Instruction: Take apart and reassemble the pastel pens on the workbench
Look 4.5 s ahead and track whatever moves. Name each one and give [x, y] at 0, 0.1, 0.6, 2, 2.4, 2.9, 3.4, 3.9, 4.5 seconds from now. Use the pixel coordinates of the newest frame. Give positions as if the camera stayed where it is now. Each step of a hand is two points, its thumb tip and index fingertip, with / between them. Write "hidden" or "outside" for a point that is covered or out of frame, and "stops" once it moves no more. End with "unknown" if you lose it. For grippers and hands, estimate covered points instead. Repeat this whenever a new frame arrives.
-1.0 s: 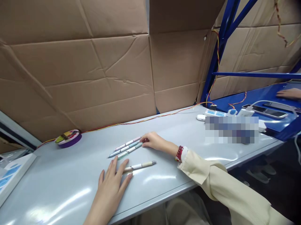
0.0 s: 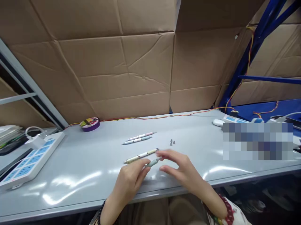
pastel green pen: [145, 166] [144, 165] [144, 163] [150, 170] [152, 170] [152, 171] [151, 173] [152, 173] [155, 171]
metal pen tip cone: [171, 144] [170, 144] [169, 147] [165, 167] [167, 167] [166, 168] hidden hidden hidden
left hand: [148, 168]/[151, 164] [145, 165]/[148, 162] [144, 163]/[149, 161] [153, 172]/[155, 171] [157, 173]/[158, 172] [156, 173]/[157, 171] [155, 174]/[156, 174] [155, 173]/[156, 174] [159, 176]/[158, 169]
right hand: [162, 161]/[157, 153] [168, 149]/[164, 141] [171, 148]/[169, 149] [166, 168]/[163, 170] [166, 164]/[169, 174] [166, 164]/[169, 175] [164, 168]/[169, 178] [161, 173]/[172, 182] [173, 166]/[182, 182]

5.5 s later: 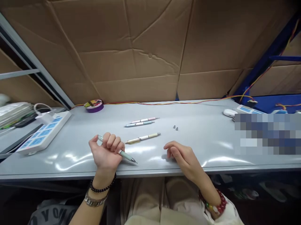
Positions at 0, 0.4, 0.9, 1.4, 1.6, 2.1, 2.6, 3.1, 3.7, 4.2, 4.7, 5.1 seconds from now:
pastel green pen: [118, 151] [116, 149] [115, 149] [139, 124] [142, 134] stops
pastel blue pen: [139, 124] [139, 124] [139, 124] [139, 124] [139, 124] [140, 124] [144, 153] [146, 147] [151, 152] [152, 154] [154, 156] [154, 156]
metal pen tip cone: [135, 162] [134, 159] [135, 159] [145, 145] [149, 140] [158, 127] stops
metal pen tip cone: [177, 129] [177, 129] [177, 129] [177, 129] [177, 129] [177, 129] [177, 129] [175, 137] [171, 149] [172, 152] [174, 155] [174, 156]
left hand: [98, 134]/[104, 147] [94, 135]/[102, 149] [90, 134]/[102, 148] [96, 165]/[97, 145] [114, 168]/[105, 153] [127, 144]/[128, 142] [152, 154]/[156, 153] [150, 149]/[154, 148] [156, 153]/[158, 152] [158, 156]/[161, 154] [160, 157]/[161, 157] [160, 158]/[160, 156]
right hand: [172, 147]/[165, 152] [169, 147]/[164, 154] [157, 153]/[153, 148] [157, 124]/[155, 126] [161, 126]/[159, 128] [155, 121]/[154, 123] [162, 163]/[159, 157] [178, 129]/[177, 131] [175, 149]/[172, 148] [174, 151]/[172, 151] [173, 153]/[173, 157] [173, 154]/[172, 155]

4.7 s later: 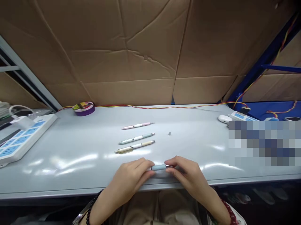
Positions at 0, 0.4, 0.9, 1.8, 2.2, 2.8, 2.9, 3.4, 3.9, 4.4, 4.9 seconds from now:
pastel blue pen: [146, 169] [145, 169] [146, 169] [129, 148] [114, 167] [112, 167] [111, 166] [136, 135] [139, 130] stops
pastel pink pen: [138, 126] [138, 126] [138, 126] [138, 126] [138, 126] [138, 126] [138, 126] [138, 126] [138, 125] [137, 172] [136, 182]
metal pen tip cone: [168, 166] [168, 167] [168, 167] [156, 154] [132, 182] [133, 181] [133, 180] [145, 152] [154, 131] stops
left hand: [152, 171]/[154, 169] [153, 171]/[153, 168] [154, 172]/[154, 167] [109, 143]/[115, 146] [96, 144]/[97, 162] [89, 143]/[96, 166] [89, 143]/[95, 165] [95, 152]/[83, 143] [99, 152]/[95, 149] [148, 167]/[144, 169] [139, 182]/[143, 182]
right hand: [167, 167]/[167, 170] [167, 168]/[166, 168] [167, 169]/[167, 168] [168, 172]/[165, 169] [173, 167]/[169, 158] [144, 184]/[139, 173] [133, 193]/[128, 177] [154, 135]/[149, 136] [152, 123]/[149, 124] [159, 170]/[156, 175] [149, 174]/[147, 180]

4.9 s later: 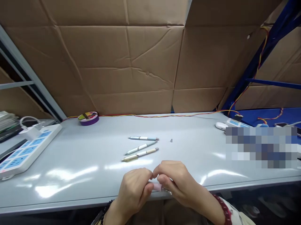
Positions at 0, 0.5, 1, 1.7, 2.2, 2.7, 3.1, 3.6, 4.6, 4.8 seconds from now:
pastel pink pen: [147, 186] [142, 168] [151, 170] [156, 170] [155, 172] [155, 172] [155, 173] [156, 175] [154, 173] [154, 172]
metal pen tip cone: [171, 141] [171, 141] [175, 163] [179, 165] [173, 170] [175, 171] [174, 173] [176, 176] [172, 173] [173, 171]
left hand: [151, 184]/[152, 187] [148, 170]/[156, 166] [155, 172]/[161, 168] [158, 173]/[164, 168] [159, 174]/[163, 172] [160, 175]/[163, 175] [160, 176]/[161, 177] [161, 176]/[162, 177] [160, 173]/[161, 174] [161, 173]/[160, 174]
right hand: [161, 175]/[157, 183] [175, 143]/[173, 147] [178, 165]/[175, 164] [182, 169]/[180, 166] [178, 173]/[174, 171] [175, 175]/[171, 167] [173, 175]/[171, 173] [172, 180]/[174, 181] [174, 172]/[177, 183] [172, 173]/[173, 178]

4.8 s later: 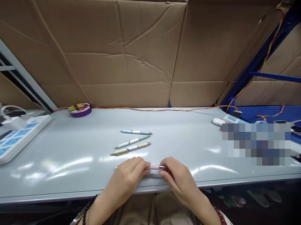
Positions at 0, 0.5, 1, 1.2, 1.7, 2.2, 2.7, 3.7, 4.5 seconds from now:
pastel pink pen: [141, 167] [142, 169] [142, 168] [141, 169] [141, 171] [144, 170] [124, 157] [116, 159] [133, 171]
metal pen tip cone: [162, 167] [162, 168] [163, 172] [164, 171] [168, 170] [173, 169] [147, 166] [141, 162] hidden
left hand: [148, 169]/[149, 169] [150, 171]/[149, 171] [148, 169]/[150, 172] [147, 172]/[149, 174] [146, 174]/[152, 173] [119, 160]/[124, 142] [98, 144]/[110, 160] [91, 150]/[99, 165] [109, 172]/[111, 170]
right hand: [161, 169]/[162, 174] [160, 170]/[163, 176] [161, 176]/[163, 178] [161, 172]/[167, 183] [162, 174]/[168, 184] [171, 172]/[166, 170] [161, 176]/[158, 164] [160, 171]/[155, 166] [154, 168]/[152, 168]

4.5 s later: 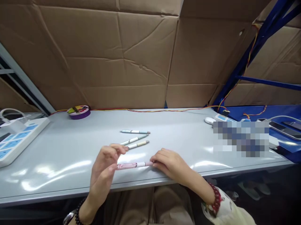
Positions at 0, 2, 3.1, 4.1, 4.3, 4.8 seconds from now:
pastel pink pen: [135, 165] [135, 141] [138, 146] [140, 160] stops
metal pen tip cone: hidden [149, 140] [151, 143] [158, 158] [157, 159] [162, 159]
left hand: [115, 163]/[117, 162] [142, 141]/[142, 141] [148, 145]/[140, 149] [147, 160]/[148, 163] [147, 161]/[150, 160] [141, 163]/[157, 159]
right hand: [154, 163]/[152, 163] [149, 144]/[150, 142] [152, 139]/[154, 145] [161, 159]/[158, 162] [160, 161]/[158, 161] [161, 158]/[165, 166]

